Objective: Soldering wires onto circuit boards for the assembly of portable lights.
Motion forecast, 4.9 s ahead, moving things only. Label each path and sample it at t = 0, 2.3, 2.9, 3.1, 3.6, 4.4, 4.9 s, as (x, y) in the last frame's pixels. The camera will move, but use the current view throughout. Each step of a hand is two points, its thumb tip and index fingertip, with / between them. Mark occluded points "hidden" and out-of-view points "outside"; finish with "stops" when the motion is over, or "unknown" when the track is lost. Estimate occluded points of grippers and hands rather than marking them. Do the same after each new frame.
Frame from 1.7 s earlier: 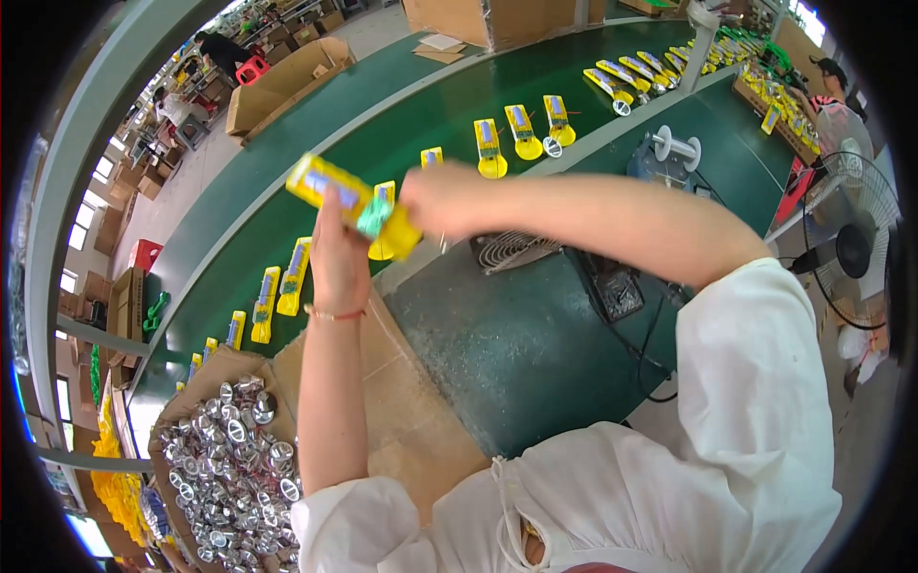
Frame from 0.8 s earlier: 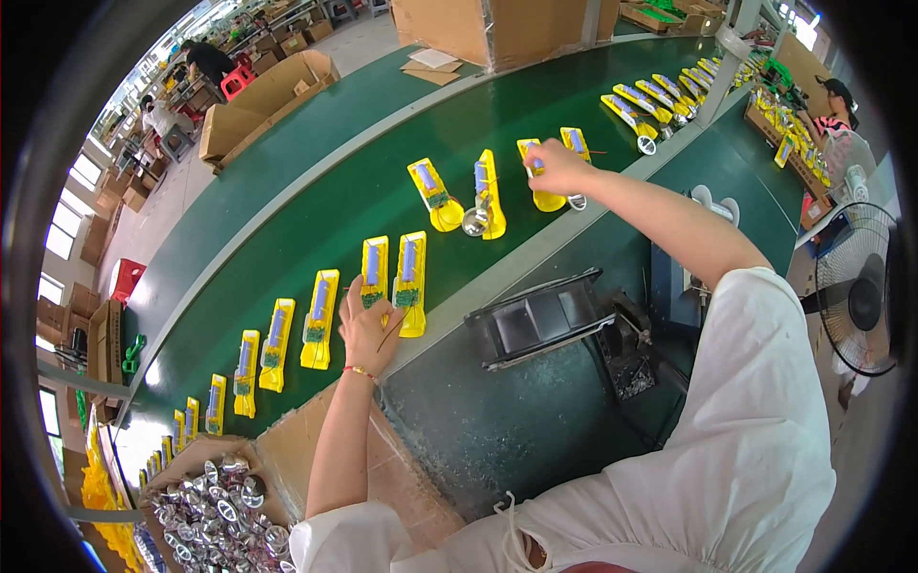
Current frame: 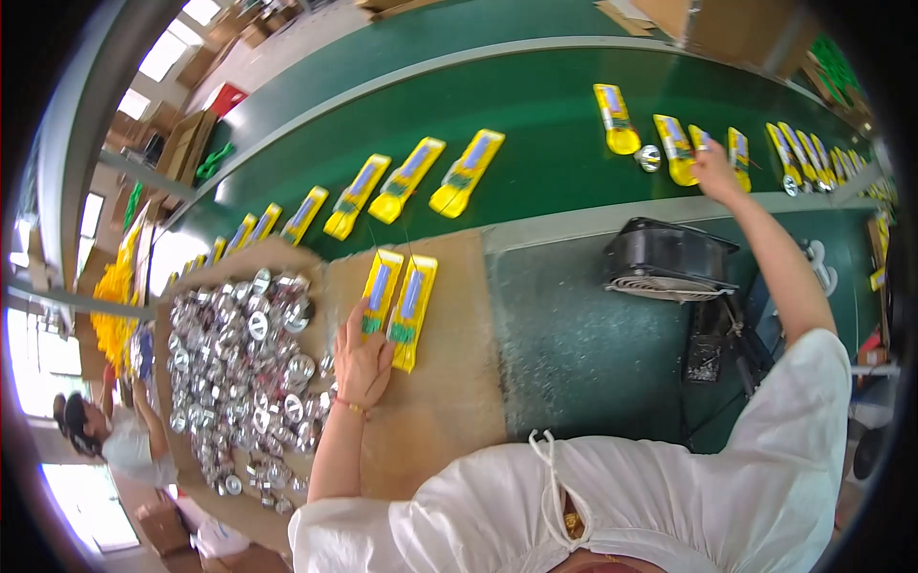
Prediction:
bunch of silver reflectors: (241, 372) (241, 372) (230, 353) (233, 348) (267, 420) (265, 412) (265, 412)
yellow light housing with circuit board: (377, 297) (319, 357) stops
yellow light housing with circuit board: (410, 311) (342, 342) stops
left hand: (389, 344)/(384, 341) (177, 379)/(159, 375) (172, 379)/(185, 382) (189, 353)/(207, 353) (198, 423)/(206, 408) (206, 423)/(199, 410) (407, 336)/(383, 330)
right hand: (692, 162)/(695, 162) (275, 325)/(272, 292) (199, 293)/(215, 294) (201, 305)/(211, 297) (210, 378)/(211, 369) (264, 373)/(268, 356) (740, 364)/(750, 352)

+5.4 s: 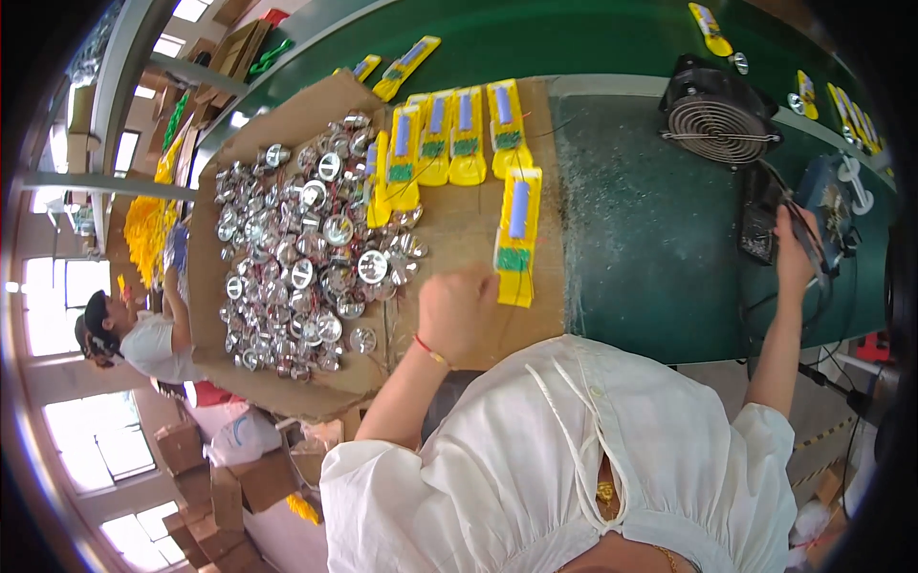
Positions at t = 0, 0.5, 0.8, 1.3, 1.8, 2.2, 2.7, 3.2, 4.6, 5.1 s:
soldering iron with solder feed tube: (798, 229) (737, 290) (678, 296) (671, 308) (636, 326) (639, 331) (645, 331) (640, 333) (635, 324) (628, 318)
silver reflector with wires: hidden (410, 252) (415, 250) (413, 253) (485, 338) hidden hidden hidden (488, 336) (487, 337)
left hand: (493, 275)/(485, 281) (414, 242)/(398, 241) (411, 216)/(402, 220) (410, 215)/(404, 218) (493, 303)/(488, 302) (503, 308)/(498, 306) (502, 307)/(499, 306) unknown
right hand: (785, 204)/(790, 206) (724, 295)/(729, 282) (644, 294)/(651, 278) (631, 301)/(639, 287) (588, 319)/(590, 308) (587, 322)/(591, 312) (594, 320)/(598, 310) (587, 322)/(592, 310) (584, 316)/(587, 303) (573, 307)/(578, 300)

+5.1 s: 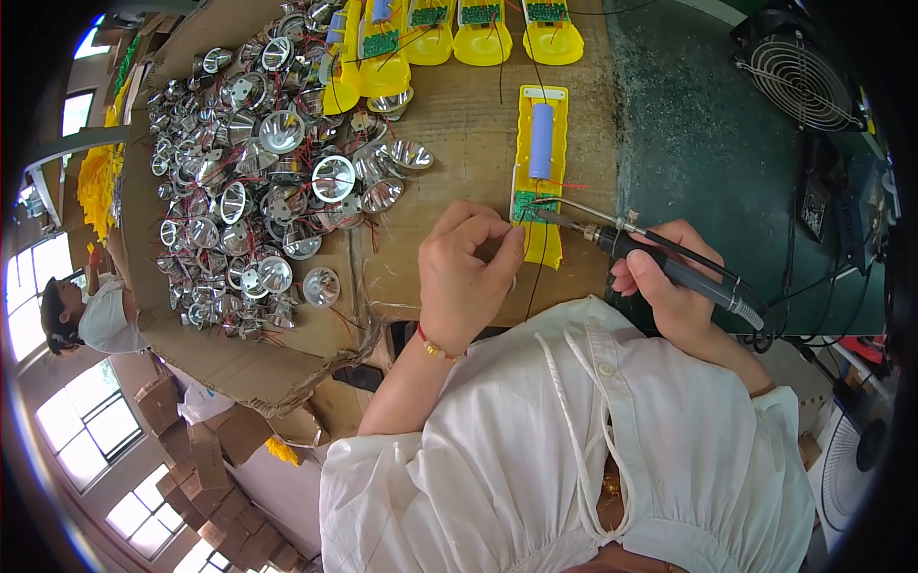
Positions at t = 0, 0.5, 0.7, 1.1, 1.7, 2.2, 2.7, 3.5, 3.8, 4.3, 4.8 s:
soldering iron with solder feed tube: (668, 266) (695, 275) (736, 264) (785, 251) (765, 230) (761, 242) (758, 255) (691, 250) (707, 247) (697, 257) (708, 264)
yellow light housing with circuit board: (539, 175) (539, 175) (539, 175) (677, 14) outside stops
yellow light housing with circuit board: (549, 24) (549, 24) (549, 24) (549, 24) (552, 51) (569, 144) stops
silver reflector with wires: (503, 282) (506, 288) (503, 273) (655, 98) outside stops
left hand: (516, 231)/(511, 232) (515, 229)/(508, 232) (499, 228)/(492, 231) (630, 36)/(619, 38) (567, 57)/(561, 21) (419, 139)/(381, 149) (481, 192)/(474, 184) (538, 191)/(529, 197) (538, 190)/(528, 198) (547, 194)/(537, 198) (552, 194)/(541, 199)
right hand: (635, 252)/(637, 242) (673, 258)/(671, 242) (717, 239)/(714, 227) (772, 224)/(770, 219) (760, 212)/(756, 206) (754, 219)/(749, 208) (749, 234)/(748, 221) (660, 226)/(658, 214) (681, 221)/(676, 211) (673, 238)/(672, 227) (689, 244)/(687, 229)

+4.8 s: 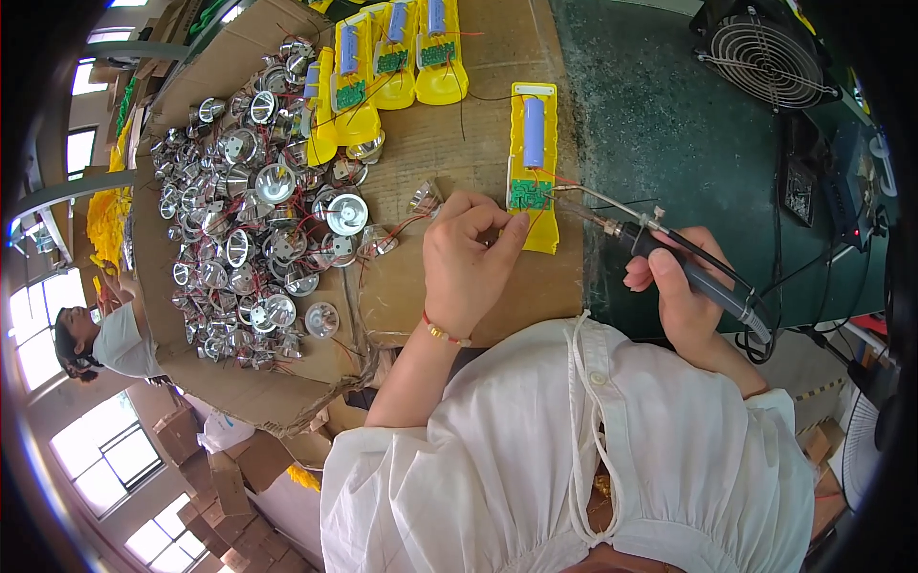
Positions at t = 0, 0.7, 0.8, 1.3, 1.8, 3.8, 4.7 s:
soldering iron with solder feed tube: (680, 268) (740, 246) (724, 233) (732, 234) (740, 240) (659, 280) (656, 258)
yellow light housing with circuit board: (532, 168) (575, 9) outside outside stops
yellow light housing with circuit board: outside outside outside outside (530, 172) stops
silver reflector with wires: hidden (582, 83) outside outside stops
silver reflector with wires: (426, 198) (426, 198) (426, 198) (426, 198) (428, 198) (480, 243) hidden
left hand: (522, 217)/(513, 223) (547, 31)/(536, 35) outside (524, 33)/outside (414, 237)/(421, 246) (503, 212)/(489, 223) (507, 212)/(500, 219)
right hand: (657, 251)/(656, 236) (717, 220)/(717, 212) (712, 217)/(712, 211) (715, 210)/(713, 205) (725, 212)/(717, 206) (621, 264)/(626, 245) (620, 239)/(623, 230)

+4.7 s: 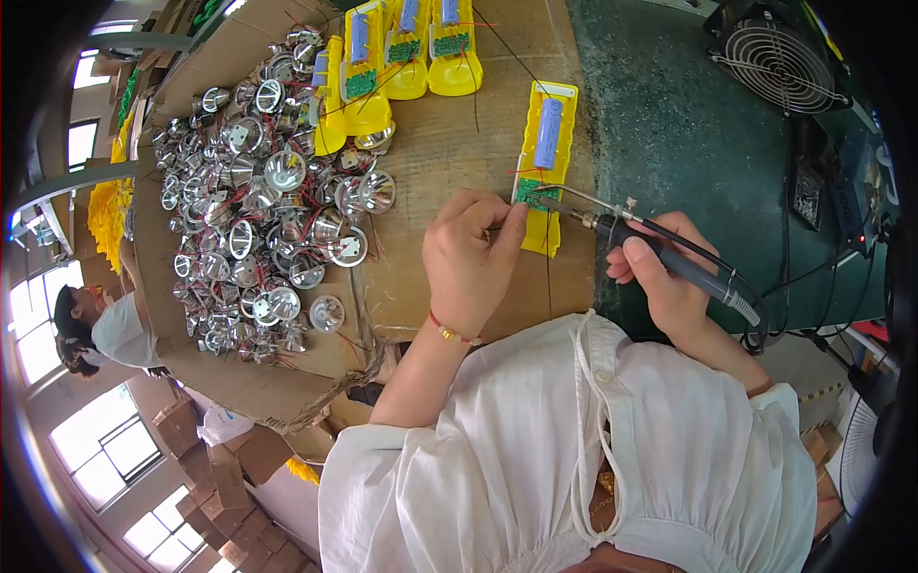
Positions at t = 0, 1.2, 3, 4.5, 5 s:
soldering iron with solder feed tube: (667, 258) (750, 238) (668, 280) (671, 259) (707, 252)
silver reflector with wires: hidden hidden (483, 249) (505, 273) (504, 272)
left hand: (518, 207)/(510, 215) outside (511, 222)/(503, 224) (505, 222)/(502, 227) (500, 225)/(495, 223)
right hand: (633, 238)/(634, 229) (736, 218)/(733, 212) (631, 265)/(638, 248) (636, 236)/(635, 226) (686, 234)/(686, 223)

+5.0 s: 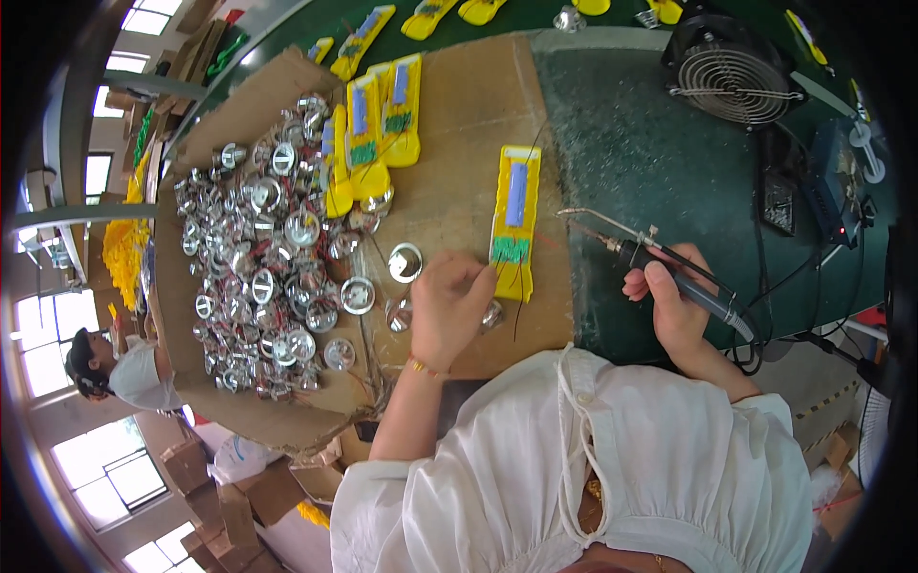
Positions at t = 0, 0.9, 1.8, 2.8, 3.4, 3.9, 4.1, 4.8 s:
soldering iron with solder feed tube: (674, 276) (699, 256) (693, 268) (694, 260) (681, 263) (676, 266) (689, 265) (709, 299)
yellow light housing with circuit board: hidden outside (501, 204) stops
silver reflector with wires: (489, 312) (568, 16) stops
silver reflector with wires: (404, 262) hidden (435, 249) (428, 248) stops
left hand: (485, 272)/(482, 271) (511, 19)/outside (451, 252)/(427, 236) (452, 248)/(461, 221) (354, 200)/(352, 193) (397, 216)/(401, 216) (411, 214)/(413, 221) (430, 262)/(432, 271)
right hand: (651, 263)/(652, 253) (679, 238)/(679, 236) (666, 244)/(667, 240) (663, 240)/(665, 234) (652, 252)/(650, 242) (646, 251)/(642, 244) (664, 249)/(658, 245) (682, 300)/(667, 281)

